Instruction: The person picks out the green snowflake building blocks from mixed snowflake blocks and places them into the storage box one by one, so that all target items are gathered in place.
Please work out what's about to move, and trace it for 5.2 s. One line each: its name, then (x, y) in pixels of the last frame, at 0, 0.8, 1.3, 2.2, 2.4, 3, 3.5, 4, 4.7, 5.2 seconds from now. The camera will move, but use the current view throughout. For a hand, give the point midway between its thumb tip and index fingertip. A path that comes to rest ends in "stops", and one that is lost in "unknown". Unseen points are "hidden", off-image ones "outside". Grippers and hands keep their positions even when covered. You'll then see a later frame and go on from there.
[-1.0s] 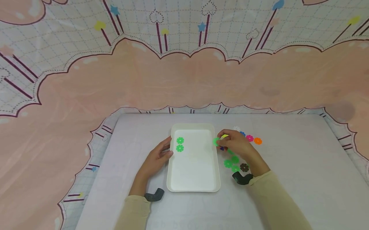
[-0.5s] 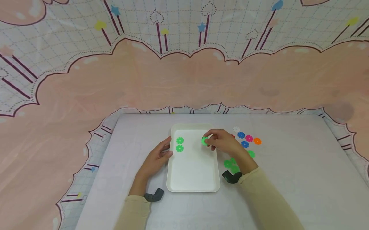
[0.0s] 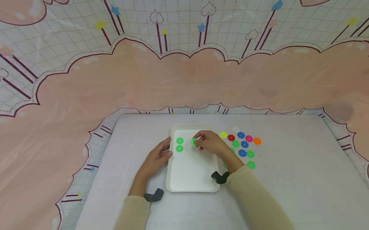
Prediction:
green snowflake block: (194, 142) (187, 138) stops

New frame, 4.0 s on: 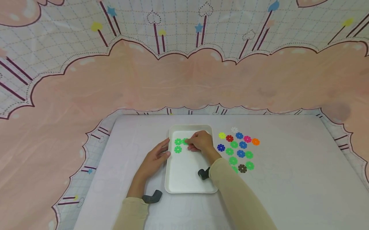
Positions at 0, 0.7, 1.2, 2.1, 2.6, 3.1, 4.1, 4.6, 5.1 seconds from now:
right hand: (184, 141) (184, 141) (184, 139) (197, 136) (214, 143) (219, 155) (221, 164) stops

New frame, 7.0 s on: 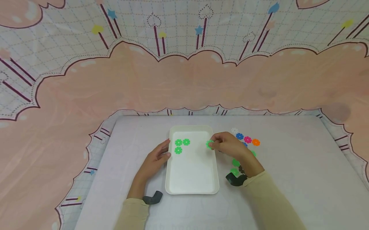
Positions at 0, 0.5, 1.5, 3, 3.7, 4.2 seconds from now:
green snowflake block: (210, 144) (196, 143) (187, 149) stops
right hand: (206, 146) (192, 141) (185, 147) stops

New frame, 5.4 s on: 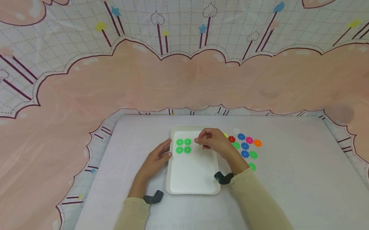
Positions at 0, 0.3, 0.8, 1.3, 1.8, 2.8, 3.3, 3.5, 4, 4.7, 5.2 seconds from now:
green snowflake block: (254, 155) (254, 155) (254, 155) (254, 155) (254, 155) (254, 154) (256, 154) (255, 154) (249, 154) (231, 152) (218, 147)
right hand: (193, 140) (203, 141) (226, 147) (244, 151) (248, 153) (248, 156) (249, 156) (248, 156) (244, 154) (226, 150) (212, 146)

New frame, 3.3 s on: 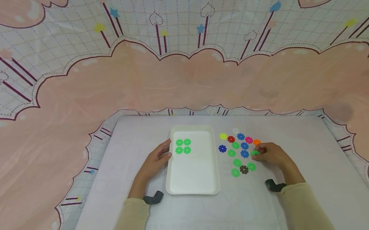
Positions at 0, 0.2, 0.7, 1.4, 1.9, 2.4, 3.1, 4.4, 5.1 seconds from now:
green snowflake block: (255, 153) (255, 153) (248, 154) (230, 152) (217, 147) (200, 148) (184, 157) (179, 158) (179, 158)
right hand: (249, 156) (248, 156) (244, 153) (226, 150) (212, 145) (196, 147) (181, 155) (178, 156) (179, 156)

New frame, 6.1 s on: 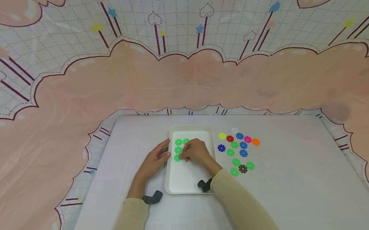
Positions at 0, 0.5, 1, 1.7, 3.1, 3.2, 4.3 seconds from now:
right hand: (178, 155) (182, 148) (196, 142) (224, 148) (244, 163) (245, 163) (246, 165)

